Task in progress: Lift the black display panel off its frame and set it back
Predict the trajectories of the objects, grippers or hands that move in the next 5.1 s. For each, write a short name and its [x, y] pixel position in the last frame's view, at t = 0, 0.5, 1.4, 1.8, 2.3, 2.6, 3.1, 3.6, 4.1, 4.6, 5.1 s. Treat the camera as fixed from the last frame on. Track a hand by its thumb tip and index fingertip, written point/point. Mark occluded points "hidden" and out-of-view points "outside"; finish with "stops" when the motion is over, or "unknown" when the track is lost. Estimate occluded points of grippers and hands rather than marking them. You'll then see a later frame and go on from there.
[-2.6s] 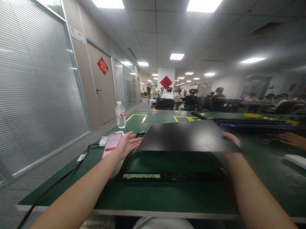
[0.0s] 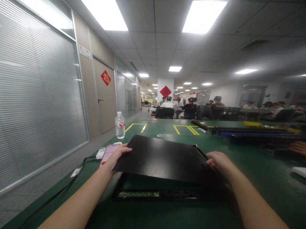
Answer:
black display panel: [164, 156] [164, 157] [163, 158] [164, 158] [163, 157] [163, 157] [165, 159] [164, 159] [167, 159] stops
left hand: [133, 150]/[135, 143] [133, 151]/[134, 144] [132, 152]/[132, 146] [132, 152]/[131, 147] [130, 153]/[129, 147] [130, 151]/[129, 145] [132, 152]/[131, 146] [132, 153]/[131, 146] [138, 156]/[135, 149] stops
right hand: [205, 154]/[205, 155] [206, 155]/[205, 155] [206, 156]/[206, 158] [208, 156]/[207, 158] [208, 156]/[206, 158] [207, 157]/[205, 158] [208, 156]/[207, 157] [208, 156]/[207, 157] [211, 156]/[210, 157] stops

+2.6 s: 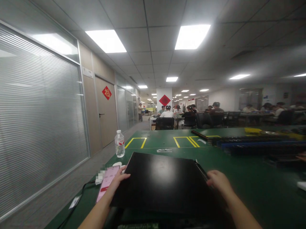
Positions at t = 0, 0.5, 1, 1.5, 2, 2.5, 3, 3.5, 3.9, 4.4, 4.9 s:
black display panel: [164, 178] [166, 180] [165, 180] [167, 181] [168, 182] [168, 182] [169, 183] [168, 183] [169, 183] [169, 182] [169, 185]
left hand: [129, 175]/[128, 167] [132, 177]/[131, 168] [131, 177]/[131, 168] [137, 180]/[135, 171] [138, 182]/[137, 172] [139, 181]/[136, 172] [141, 183]/[139, 175] [140, 183]/[139, 176] [140, 183]/[138, 176] [141, 180]/[139, 174] [139, 184]/[138, 180]

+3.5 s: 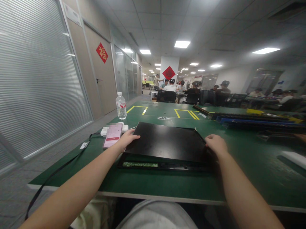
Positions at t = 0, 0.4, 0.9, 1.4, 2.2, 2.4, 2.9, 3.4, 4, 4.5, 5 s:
left hand: [141, 137]/[140, 132] [141, 137]/[139, 132] [142, 135]/[140, 131] [140, 138]/[139, 136] [137, 142]/[137, 139] [138, 142]/[137, 138] [138, 141]/[137, 140] [141, 145]/[141, 137] [133, 162]/[145, 143] stops

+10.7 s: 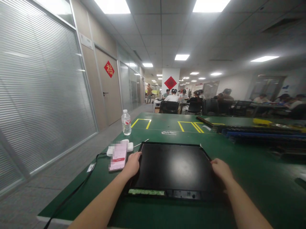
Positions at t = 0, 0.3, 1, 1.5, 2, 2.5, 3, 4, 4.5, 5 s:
black display panel: [173, 166] [172, 166] [172, 166] [172, 165] [171, 162] [172, 161] [171, 159] [174, 152] [201, 150] [225, 148]
left hand: [134, 161]/[142, 153] [134, 161]/[141, 154] [136, 160]/[140, 151] [136, 159]/[140, 151] [139, 155]/[141, 145] [144, 156]/[143, 148] [145, 155]/[145, 146] [135, 142]/[141, 140] [141, 160]/[146, 151] [140, 165]/[148, 160]
right hand: [213, 165]/[210, 164] [213, 165]/[210, 165] [214, 166]/[209, 165] [213, 166]/[209, 166] [214, 165]/[209, 165] [213, 165]/[210, 164] [213, 165]/[210, 164] [216, 150]/[208, 153] unknown

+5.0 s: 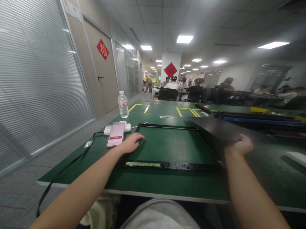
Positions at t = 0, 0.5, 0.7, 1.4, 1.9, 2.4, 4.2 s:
black display panel: [221, 128] [225, 132] [226, 133] [223, 133] [223, 133] [222, 133] [180, 129]
left hand: [137, 143]/[145, 139] [137, 143]/[145, 140] [138, 143]/[145, 140] [138, 143]/[145, 141] [138, 143]/[145, 141] [143, 142]/[146, 140] [135, 126]/[140, 126]
right hand: [238, 135]/[242, 134] [239, 139]/[245, 139] [234, 141]/[238, 139] [229, 139]/[230, 136] [227, 142]/[230, 139] [224, 142]/[229, 141] unknown

